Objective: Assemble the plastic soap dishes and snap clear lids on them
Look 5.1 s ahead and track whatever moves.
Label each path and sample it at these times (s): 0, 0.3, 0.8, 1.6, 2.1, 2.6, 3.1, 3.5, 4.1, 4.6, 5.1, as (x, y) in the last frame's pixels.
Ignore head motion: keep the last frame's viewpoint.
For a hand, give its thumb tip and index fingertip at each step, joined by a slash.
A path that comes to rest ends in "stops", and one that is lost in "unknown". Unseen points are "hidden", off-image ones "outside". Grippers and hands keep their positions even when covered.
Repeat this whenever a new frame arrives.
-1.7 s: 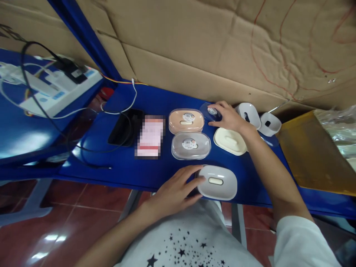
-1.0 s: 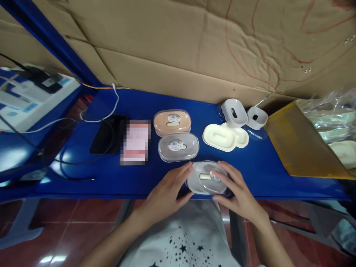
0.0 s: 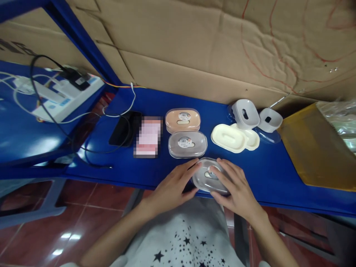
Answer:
gray soap dish insert: (210, 176) (210, 177) (209, 176) (209, 176) (210, 164) (209, 150) (209, 140) stops
gray soap dish insert: (245, 113) (245, 113) (245, 113) (245, 113) (245, 113) (245, 113) (245, 113) (245, 113) (245, 113) (255, 153) (209, 173)
clear lid with sticker: (211, 174) (211, 175) (210, 174) (210, 174) (210, 162) (209, 148) (209, 137) stops
clear lid with sticker: (269, 136) (269, 136) (269, 136) (269, 136) (269, 136) (269, 141) (277, 160) stops
cream soap dish base: (249, 139) (249, 139) (249, 139) (249, 139) (249, 139) (249, 139) (246, 142) (241, 171) (210, 177) (209, 177) (207, 185)
left hand: (196, 189)/(202, 164) (195, 188)/(202, 164) (195, 186)/(202, 164) (199, 191)/(205, 171) (199, 175)/(205, 161) (205, 161)/(205, 147) (206, 159)/(211, 146) (210, 192)/(219, 178) (196, 187)/(203, 175) (195, 186)/(201, 166) (194, 186)/(202, 171)
right hand: (213, 190)/(210, 170) (211, 192)/(208, 171) (210, 191)/(206, 171) (218, 192)/(218, 164) (261, 158)/(264, 144) (259, 152)/(266, 139) (240, 163)/(242, 147) (247, 190)/(241, 183) (243, 137)/(246, 126) (262, 174)/(261, 166) (220, 199)/(218, 188)

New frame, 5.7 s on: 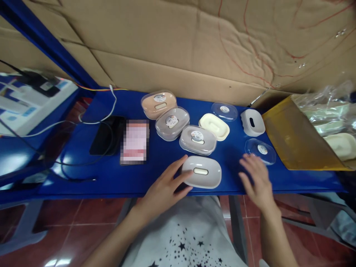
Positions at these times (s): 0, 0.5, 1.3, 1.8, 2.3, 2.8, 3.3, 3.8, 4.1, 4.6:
gray soap dish insert: (201, 172) (203, 173) (200, 175) (198, 172) (199, 170) (191, 151) (191, 146) stops
clear lid with sticker: (261, 151) (233, 166) (200, 173) (198, 171) (199, 168) (191, 148) (191, 143) stops
clear lid with sticker: (224, 111) (224, 111) (224, 111) (224, 111) (224, 111) (224, 111) (233, 111) (239, 155) (216, 178) (216, 172)
cream soap dish base: (214, 126) (214, 126) (214, 126) (214, 126) (214, 126) (238, 145) (225, 167) (214, 175) stops
left hand: (188, 185)/(193, 174) (188, 186)/(191, 163) (190, 188)/(190, 161) (189, 186)/(193, 165) (189, 183)/(190, 163) (186, 164)/(182, 143) (210, 191)/(217, 177) (202, 184)/(208, 169) (201, 182)/(207, 162) (202, 183)/(208, 165)
right hand: (239, 174)/(239, 160) (234, 180)/(236, 164) (205, 191)/(200, 173) (209, 192)/(205, 170) (234, 141)/(237, 126) (237, 163)/(233, 155) (234, 127)/(235, 116) (237, 165)/(241, 152) (220, 195)/(219, 177) (218, 189)/(218, 174)

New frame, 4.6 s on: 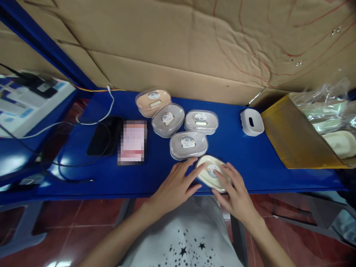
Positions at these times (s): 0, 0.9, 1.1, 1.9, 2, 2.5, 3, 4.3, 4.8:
gray soap dish insert: (252, 122) (252, 121) (254, 125) (232, 177) (233, 175) (213, 176) (207, 177) (205, 176) (247, 129)
clear lid with sticker: (214, 172) (239, 149) (239, 149) (239, 149) (239, 149) (239, 149) (239, 149) (205, 174) (247, 125)
cream soap dish base: (214, 174) (212, 178) (211, 176) (209, 174) (207, 174) (197, 182) (203, 189) hidden hidden
left hand: (200, 183)/(205, 165) (200, 190)/(199, 186) (195, 190)/(196, 186) (197, 188)/(197, 186) (193, 190)/(194, 188) (194, 193)/(194, 181) (194, 189)/(198, 172) (195, 190)/(194, 166) (183, 165)/(184, 147)
right hand: (216, 189)/(216, 174) (247, 128)/(250, 125) (262, 138)/(259, 134) (232, 193)/(225, 188) (232, 192)/(227, 186) (226, 194)/(224, 188) (227, 184)/(227, 169) (212, 192)/(208, 180) (247, 144)/(247, 129)

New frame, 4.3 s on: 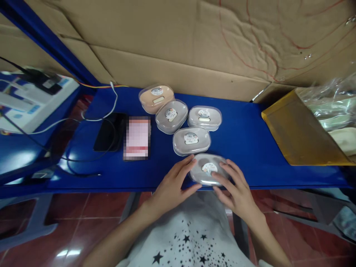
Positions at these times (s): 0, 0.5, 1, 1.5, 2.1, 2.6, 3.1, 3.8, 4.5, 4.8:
gray soap dish insert: (205, 119) (205, 119) (210, 123) (213, 105) (216, 110) (215, 116) (199, 100) stops
gray soap dish insert: (191, 141) (191, 140) (202, 148) (202, 149) (209, 147) (213, 148) (210, 119) stops
gray soap dish insert: (210, 171) (252, 124) (276, 109) (276, 109) (276, 109) (276, 109) (276, 109) (276, 109) (251, 114) (248, 116)
clear lid with sticker: (204, 114) (204, 114) (212, 116) (234, 102) stops
clear lid with sticker: (191, 138) (190, 138) (202, 141) (201, 123) (199, 124) (199, 124) hidden hidden hidden hidden
clear lid with sticker: (210, 169) (251, 121) (269, 106) (269, 106) (269, 106) (269, 106) (269, 106) (264, 105) (254, 106) (254, 106)
cream soap dish base: hidden hidden hidden hidden hidden (214, 123) (228, 121) (223, 117) stops
cream soap dish base: hidden hidden hidden hidden hidden (219, 164) (219, 164) (208, 161) (204, 153) (204, 153)
left hand: (199, 185)/(198, 161) (187, 161)/(189, 143) (199, 154)/(200, 143) (199, 133)/(202, 126) (209, 158)/(209, 153) (211, 158)/(209, 155) (202, 132)/(206, 128) (208, 177)/(210, 162) (180, 121)/(177, 109) (179, 121)/(174, 106)
right hand: (216, 187)/(212, 175) (251, 140)/(251, 125) (223, 130)/(219, 120) (227, 130)/(218, 121) (217, 121)/(214, 115) (222, 120)/(218, 121) (232, 113)/(226, 106) (256, 109)/(253, 108) (247, 117)/(243, 114) (244, 116)/(242, 111)

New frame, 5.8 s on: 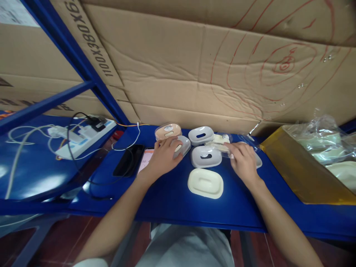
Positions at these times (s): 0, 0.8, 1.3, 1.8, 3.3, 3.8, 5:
peach soap dish insert: (168, 133) (168, 133) (168, 133) (171, 133) (176, 136) (165, 133) (162, 134)
gray soap dish insert: (179, 148) (205, 157) (223, 145) (232, 143) (237, 142) stops
gray soap dish insert: (206, 156) (206, 156) (206, 156) (220, 161) (219, 159) (218, 159) (225, 162)
clear lid with sticker: (222, 148) (221, 140) stops
clear lid with sticker: (169, 128) (169, 128) (169, 128) (172, 129) (202, 144) stops
cream soap dish base: hidden (178, 151) (182, 152) (188, 159) (188, 159) (188, 159) (181, 156)
left hand: (182, 154)/(183, 146) (200, 168)/(203, 160) (183, 153)/(182, 149) (175, 139)/(172, 128) (178, 137)/(178, 133) (168, 138)/(171, 132) (198, 161)/(201, 159)
right hand: (231, 153)/(223, 143) (214, 164)/(209, 153) (229, 153)/(225, 145) (222, 152)/(225, 139) (216, 157)/(216, 144) (221, 154)/(219, 145) (226, 151)/(224, 142)

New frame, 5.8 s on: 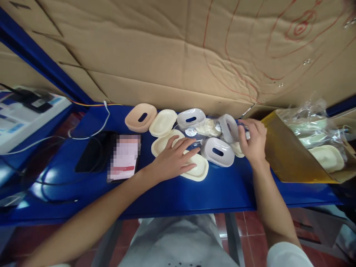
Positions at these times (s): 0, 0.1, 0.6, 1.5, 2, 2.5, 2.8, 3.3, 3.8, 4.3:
gray soap dish insert: (218, 152) (218, 152) (214, 151) (210, 148) (194, 167) (195, 178) (196, 179) (199, 184) (198, 180) (194, 168)
gray soap dish insert: (249, 136) (254, 146) stops
clear lid with sticker: hidden hidden (205, 146) (205, 146) (205, 146) (203, 145) (203, 141) (202, 144) (201, 144) (203, 156)
cream soap dish base: (192, 166) (193, 166) (193, 176) (191, 170) (192, 180) hidden hidden hidden hidden hidden
left hand: (194, 163)/(198, 152) (194, 171)/(198, 154) (191, 190)/(195, 178) (186, 184)/(188, 150) (187, 184)/(193, 160) (189, 195)/(192, 163) (189, 196)/(194, 164) (185, 197)/(197, 175) (188, 195)/(196, 173) (182, 181)/(192, 169)
right hand: (239, 130)/(235, 123) (221, 142)/(215, 135) (215, 156)/(217, 153) (214, 163)/(205, 155) (197, 185)/(184, 181) (205, 151)/(194, 141) (194, 149)/(190, 134) (196, 153)/(193, 138) (196, 155)/(194, 138) (194, 166)/(186, 155)

